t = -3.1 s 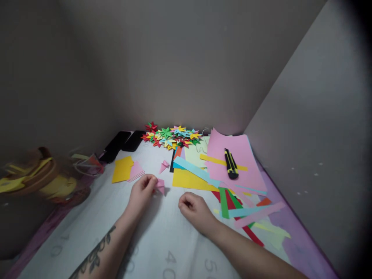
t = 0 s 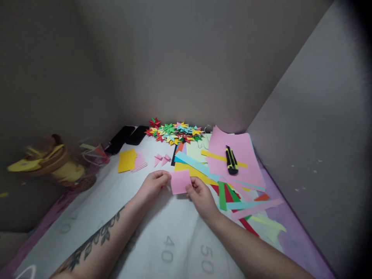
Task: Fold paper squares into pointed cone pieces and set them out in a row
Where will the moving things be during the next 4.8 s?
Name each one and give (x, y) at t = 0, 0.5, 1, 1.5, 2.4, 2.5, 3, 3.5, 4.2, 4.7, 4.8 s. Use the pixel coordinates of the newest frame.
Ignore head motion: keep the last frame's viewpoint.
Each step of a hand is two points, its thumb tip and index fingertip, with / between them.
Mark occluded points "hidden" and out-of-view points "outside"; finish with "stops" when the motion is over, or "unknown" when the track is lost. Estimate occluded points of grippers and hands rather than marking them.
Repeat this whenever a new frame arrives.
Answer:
pink paper square: (181, 182) (176, 184) (173, 179) (174, 180) (175, 178) (178, 183) (176, 187) (179, 188) (182, 190) stops
left hand: (172, 176)/(171, 182) (174, 185)/(170, 175) (169, 181)/(166, 173) (171, 183)/(167, 172) (173, 182)/(170, 176) (175, 187)/(174, 180) (174, 185)/(171, 178) (172, 183)/(176, 182) (177, 192)/(175, 196) stops
right hand: (186, 184)/(184, 183) (184, 188)/(186, 178) (178, 201)/(182, 175) (181, 194)/(179, 183) (192, 189)/(186, 180) (192, 192)/(183, 187) (184, 191)/(183, 191) (186, 186)/(189, 190) (185, 189)/(190, 193) stops

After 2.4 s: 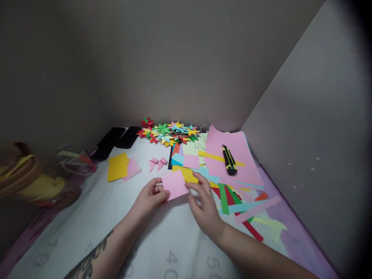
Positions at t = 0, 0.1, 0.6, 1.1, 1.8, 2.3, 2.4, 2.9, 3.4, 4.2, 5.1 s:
pink paper square: (174, 185) (178, 190) (175, 195) (180, 196) (183, 198) stops
left hand: (172, 190)/(168, 183) (175, 195)/(173, 187) (174, 193)/(169, 184) (172, 191)/(175, 189) (178, 201)/(175, 206) (178, 201)/(173, 207) (178, 201)/(173, 207) (178, 201)/(172, 208) (178, 200)/(172, 207) (178, 200)/(172, 207) (177, 198)/(168, 200)
right hand: (193, 196)/(186, 187) (193, 199)/(183, 194) (185, 198)/(184, 199) (187, 193)/(190, 197) (186, 196)/(191, 200) (186, 195)/(192, 201) (186, 195)/(192, 201) (186, 195)/(192, 199) (186, 195)/(193, 196) stops

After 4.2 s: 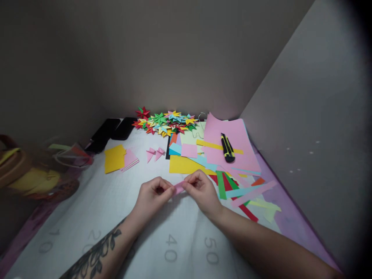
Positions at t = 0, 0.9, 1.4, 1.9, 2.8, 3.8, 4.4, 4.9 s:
pink paper square: (179, 188) (179, 187) (182, 187) (179, 187) (172, 182) (179, 180) (179, 181) (175, 178)
left hand: (175, 188)/(170, 195) (174, 186)/(165, 189) (173, 188)/(166, 189) (175, 192)/(173, 184) (170, 188)/(166, 178) (172, 187)/(168, 176) (173, 190)/(168, 180) (161, 186)/(165, 180)
right hand: (183, 183)/(190, 183) (185, 182)/(191, 184) (179, 191)/(183, 183) (181, 189)/(186, 183) (189, 179)/(195, 172) (183, 181)/(184, 183) (183, 181)/(183, 184) (187, 181)/(185, 176)

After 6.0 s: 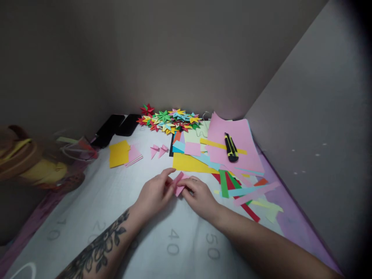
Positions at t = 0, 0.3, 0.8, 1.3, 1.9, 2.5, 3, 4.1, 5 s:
pink paper square: (179, 184) (177, 185) (176, 182) (176, 180) (175, 179) (174, 179) (174, 179) (176, 178) (169, 182)
left hand: (175, 187)/(175, 171) (168, 183)/(170, 173) (168, 182)/(169, 175) (168, 195)/(175, 190) (164, 195)/(174, 192) (163, 197)/(175, 193) (165, 196)/(177, 189) (165, 199)/(177, 192) (165, 193)/(168, 194)
right hand: (185, 188)/(177, 186) (185, 188)/(179, 191) (185, 187)/(178, 192) (184, 187)/(180, 192) (182, 183)/(182, 187) (181, 179)/(181, 183) (180, 179)/(180, 183) (190, 180)/(184, 181) (176, 193)/(169, 191)

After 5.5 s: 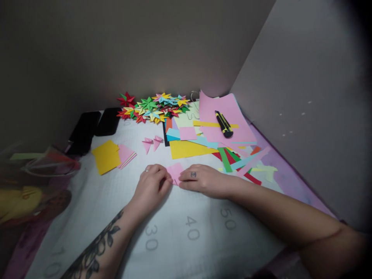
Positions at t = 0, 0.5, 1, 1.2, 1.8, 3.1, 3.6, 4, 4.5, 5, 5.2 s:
pink paper square: (175, 173) (176, 172) (176, 172) (176, 172) (176, 171) (174, 175) (189, 182) (187, 183) (176, 171) (173, 174) (176, 176)
left hand: (170, 179)/(170, 182) (171, 175)/(170, 180) (171, 175)/(170, 179) (171, 175)/(170, 179) (172, 175)/(170, 177) (164, 174)/(168, 174) (175, 179)/(173, 176) (175, 185)/(184, 185) (172, 178)/(172, 174) (166, 180)/(172, 176) (169, 186)/(177, 182)
right hand: (183, 186)/(178, 186) (186, 186)/(177, 188) (186, 185)/(178, 188) (188, 183)/(179, 188) (187, 184)/(176, 188) (187, 187)/(181, 184) (184, 178)/(176, 168) (184, 174)/(178, 168) (181, 190)/(178, 177) (181, 180)/(179, 182) (183, 181)/(181, 185)

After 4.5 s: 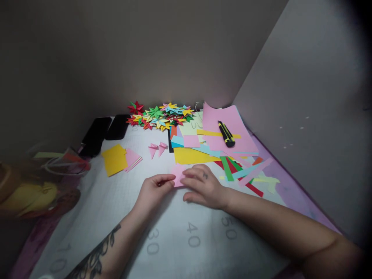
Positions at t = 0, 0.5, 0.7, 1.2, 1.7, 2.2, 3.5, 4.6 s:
left hand: (175, 183)/(176, 179) (170, 185)/(176, 181) (172, 191)/(180, 187) (175, 199)/(182, 196) (173, 197)/(183, 190) (175, 197)/(184, 192) (177, 199)/(184, 196) (178, 221)/(184, 221)
right hand: (184, 194)/(181, 182) (184, 185)/(182, 187) (186, 186)/(184, 190) (185, 183)/(184, 185) (183, 176)/(184, 180) (183, 176)/(185, 179) (181, 176)/(185, 176) (191, 182)/(184, 183)

